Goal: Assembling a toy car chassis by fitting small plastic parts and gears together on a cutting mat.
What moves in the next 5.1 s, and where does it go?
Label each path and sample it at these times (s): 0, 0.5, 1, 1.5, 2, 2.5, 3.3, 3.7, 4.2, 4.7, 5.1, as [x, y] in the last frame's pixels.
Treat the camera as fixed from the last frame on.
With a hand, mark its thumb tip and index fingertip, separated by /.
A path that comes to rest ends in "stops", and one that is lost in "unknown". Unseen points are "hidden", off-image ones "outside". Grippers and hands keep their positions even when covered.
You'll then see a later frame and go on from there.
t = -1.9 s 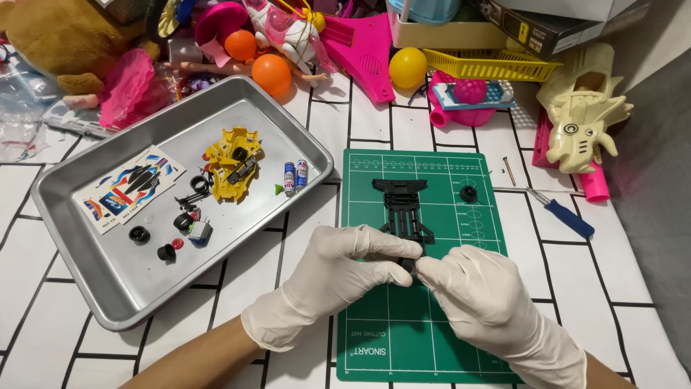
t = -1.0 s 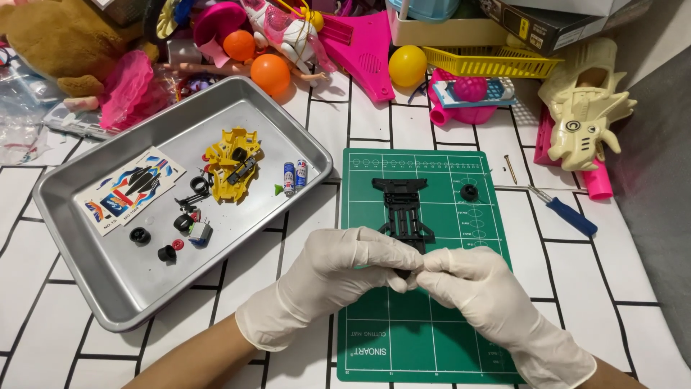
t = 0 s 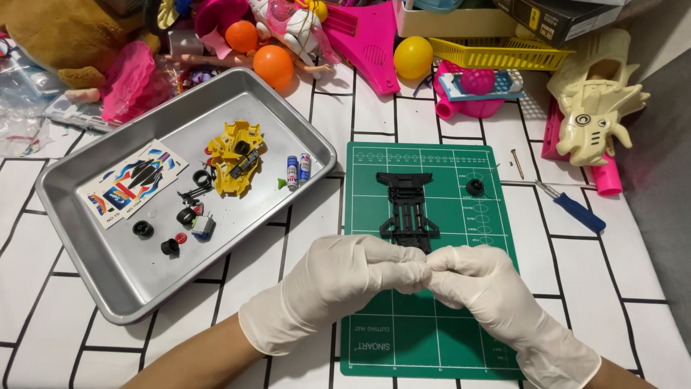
black wheel hub with metal axle: [415, 259] [417, 252] [416, 264] [416, 265] [419, 262] [410, 258] [426, 245] [434, 235] [422, 252] [422, 256] [422, 262]
black rubber tire: [202, 178] [202, 178] [202, 178] [202, 178] [202, 178] [202, 178] [304, 198] [375, 212] [411, 249] [415, 256] [417, 262]
left hand: [414, 278]/[424, 280] [402, 271]/[410, 239] [408, 278]/[416, 254] [402, 279]/[411, 256] [413, 274]/[417, 246] [407, 271]/[409, 249] [221, 175]/[192, 184] [378, 231]/[385, 182] [405, 260]/[414, 232] [410, 269]/[414, 241] [412, 279]/[414, 244]
right hand: [424, 278]/[421, 285] [429, 261]/[428, 254] [425, 269]/[421, 279] [425, 269]/[425, 272] [428, 266]/[426, 259] [417, 274]/[415, 266] [433, 258]/[433, 258] [441, 247]/[437, 233] [429, 260]/[429, 251] [428, 263]/[427, 251] [431, 264]/[424, 264]

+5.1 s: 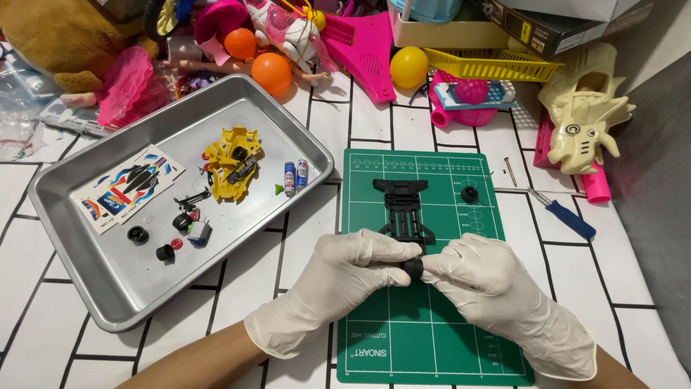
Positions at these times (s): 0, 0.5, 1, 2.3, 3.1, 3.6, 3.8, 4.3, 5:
left hand: [407, 285]/[409, 251] [409, 286]/[405, 260] [407, 292]/[405, 261] [411, 289]/[410, 254] [410, 296]/[412, 258] [407, 284]/[409, 257] [402, 279]/[406, 244] [403, 290]/[407, 269] [402, 289]/[410, 277]
right hand: [425, 270]/[419, 270] [426, 271]/[421, 277] [429, 270]/[421, 273] [432, 269]/[425, 268] [432, 271]/[431, 273] [432, 265]/[428, 270] [433, 263]/[426, 259] [430, 273]/[424, 274] [430, 278]/[425, 283]

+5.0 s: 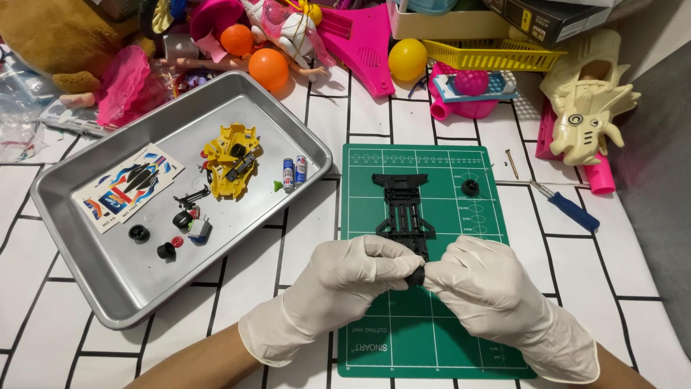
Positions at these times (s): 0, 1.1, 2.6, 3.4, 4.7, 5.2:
black wheel hub with metal axle: [418, 276] [418, 267] [411, 278] [415, 271] [401, 255] [400, 246]
black rubber tire: [415, 276] [415, 267] [408, 278] [413, 271] [396, 254] [396, 245]
left hand: [402, 285]/[409, 273] [405, 289]/[414, 250] [404, 289]/[401, 273] [406, 287]/[413, 262] [402, 265]/[412, 248] [403, 259]/[408, 234]
right hand: [430, 273]/[425, 279] [431, 262]/[426, 261] [432, 272]/[423, 275] [419, 271]/[427, 281] [431, 259]/[420, 250] [452, 240]/[451, 230]

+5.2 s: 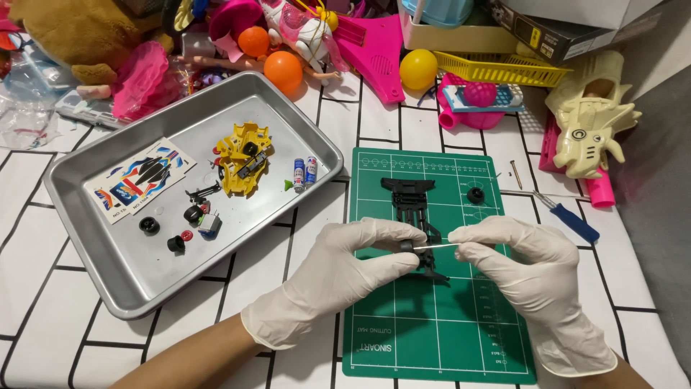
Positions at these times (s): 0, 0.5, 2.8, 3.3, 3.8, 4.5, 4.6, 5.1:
black wheel hub with metal axle: [410, 249] [479, 208] stops
black rubber tire: [406, 247] [479, 208] stops
small metal contact clip: hidden hidden hidden hidden hidden [226, 203] [224, 203] [311, 214]
left hand: [414, 261]/[419, 237] [395, 241]/[389, 228] [184, 199]/[200, 186] [186, 185]/[198, 173] [190, 179]/[209, 179] [197, 202]/[217, 208] [190, 204]/[209, 211] [305, 207]/[309, 206]
right hand: [461, 245]/[460, 235] [504, 191]/[506, 195] unknown

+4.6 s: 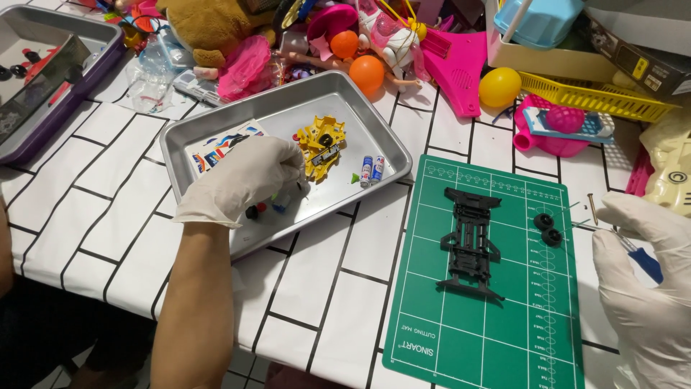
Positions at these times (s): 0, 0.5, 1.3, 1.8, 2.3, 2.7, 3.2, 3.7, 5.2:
small metal contact clip: [301, 186] [381, 209] [465, 277] [494, 253] [483, 249] [471, 275] [482, 242] [471, 207] hidden
left hand: [273, 181]/[287, 191] [376, 202]/[380, 202] [463, 273]/[473, 270] [438, 273]/[467, 241] [419, 307]/[410, 287] [471, 274]/[474, 275] [475, 248]/[482, 235] [472, 249]/[467, 188] [475, 254]/[469, 207]
right hand: [604, 227]/[607, 202] [532, 244]/[540, 230] [462, 288]/[477, 281] [492, 264]/[504, 248] [488, 262]/[494, 247] [473, 287]/[482, 278] [487, 245]/[483, 240] [486, 205]/[476, 207] [489, 209]/[479, 208]

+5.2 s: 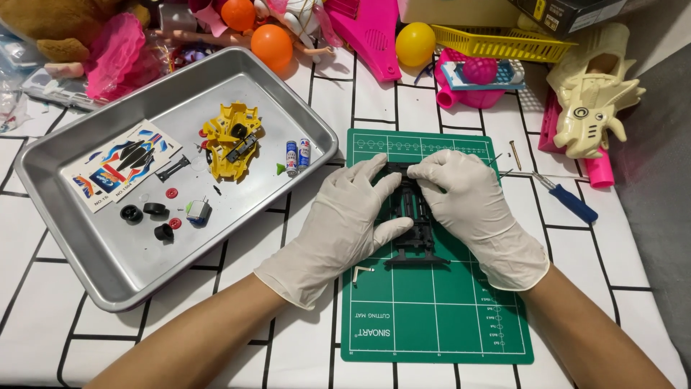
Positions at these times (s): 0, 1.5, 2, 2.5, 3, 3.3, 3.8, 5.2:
L-shaped metal contact: [360, 271] [360, 271] [366, 268] [375, 261] [400, 256] [426, 239] [420, 211] [415, 216]
left hand: [413, 223]/[400, 176] [382, 198]/[380, 193] [345, 306]/[355, 277] [364, 274]/[364, 270] [396, 262]/[389, 253] [405, 241]/[406, 214] [403, 278]/[397, 193] [401, 275]/[398, 214]
right hand: [420, 174]/[411, 175] [431, 176]/[421, 180] [441, 189]/[424, 186] [418, 225]/[402, 225] [416, 257]/[411, 248] [429, 241]/[431, 236] [426, 223]/[426, 221] [420, 222]/[421, 222]

